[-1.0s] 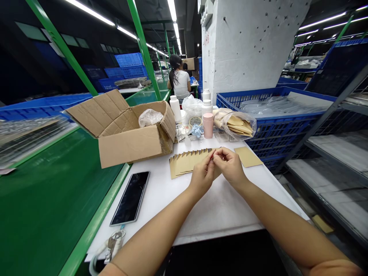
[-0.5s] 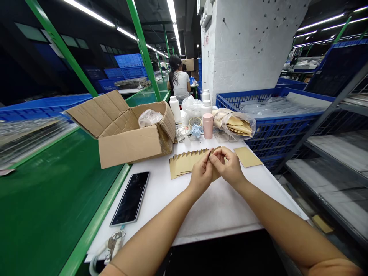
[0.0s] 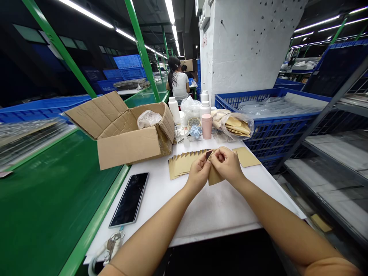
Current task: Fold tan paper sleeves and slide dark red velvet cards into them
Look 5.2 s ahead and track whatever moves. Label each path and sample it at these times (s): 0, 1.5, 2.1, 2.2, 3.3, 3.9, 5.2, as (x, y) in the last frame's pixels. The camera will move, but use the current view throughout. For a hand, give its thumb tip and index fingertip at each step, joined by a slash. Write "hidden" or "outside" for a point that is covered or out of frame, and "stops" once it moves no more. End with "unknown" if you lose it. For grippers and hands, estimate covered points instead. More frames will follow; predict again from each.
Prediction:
tan paper sleeve: (215, 172) (221, 156) (222, 157) (222, 157) hidden hidden hidden
tan paper sleeve: (246, 157) (246, 157) (246, 157) (248, 159) (205, 166) (206, 161) (208, 165)
left hand: (214, 159)/(216, 151) (212, 177)/(218, 164) (213, 178)/(219, 166) (213, 178)/(219, 166) (211, 160)/(210, 150) (214, 165)/(202, 145) (212, 163)/(207, 146)
right hand: (214, 156)/(218, 161) (224, 150)/(224, 148) (229, 148)/(229, 144) (233, 149)/(236, 145) (221, 154)/(221, 156) (209, 162)/(207, 163) (213, 159)/(212, 160)

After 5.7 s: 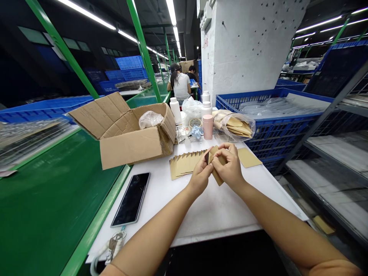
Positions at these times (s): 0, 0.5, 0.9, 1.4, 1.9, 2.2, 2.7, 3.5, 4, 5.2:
tan paper sleeve: (217, 166) (216, 165) (217, 168) (217, 168) (216, 170) (226, 154) (225, 156) (226, 157) hidden hidden
tan paper sleeve: (248, 157) (248, 157) (248, 157) (248, 157) (248, 157) (248, 157) (248, 157) (248, 156) (198, 171) (212, 163)
left hand: (216, 165)/(213, 146) (213, 160)/(209, 145) (216, 160)/(213, 150) (214, 158)/(210, 153) (212, 158)/(209, 160) (207, 158)/(208, 153) (220, 178)/(224, 166) (221, 171)/(222, 160) (208, 159)/(204, 144) (213, 164)/(208, 145)
right hand: (216, 158)/(215, 160) (213, 159)/(214, 158) (214, 157)/(216, 160) (214, 157)/(213, 154) (215, 155)/(214, 153) (228, 147)/(231, 140) (229, 150)/(227, 148) (240, 149)/(240, 150) (212, 159)/(209, 160) (212, 159)/(210, 160)

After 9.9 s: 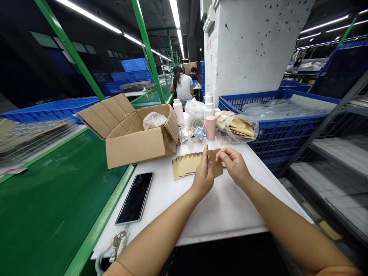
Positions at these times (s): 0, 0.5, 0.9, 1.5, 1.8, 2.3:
tan paper sleeve: (216, 163) (216, 165) (218, 172) (218, 172) (218, 167) (218, 173)
left hand: (212, 161)/(206, 145) (216, 163)/(215, 148) (216, 163)/(216, 149) (218, 162)/(217, 149) (215, 161)/(212, 146) (216, 159)/(210, 163)
right hand: (218, 154)/(217, 160) (215, 158)/(216, 161) (218, 159)/(221, 163) (218, 160)/(220, 163) (217, 158)/(218, 151) (218, 157)/(218, 159)

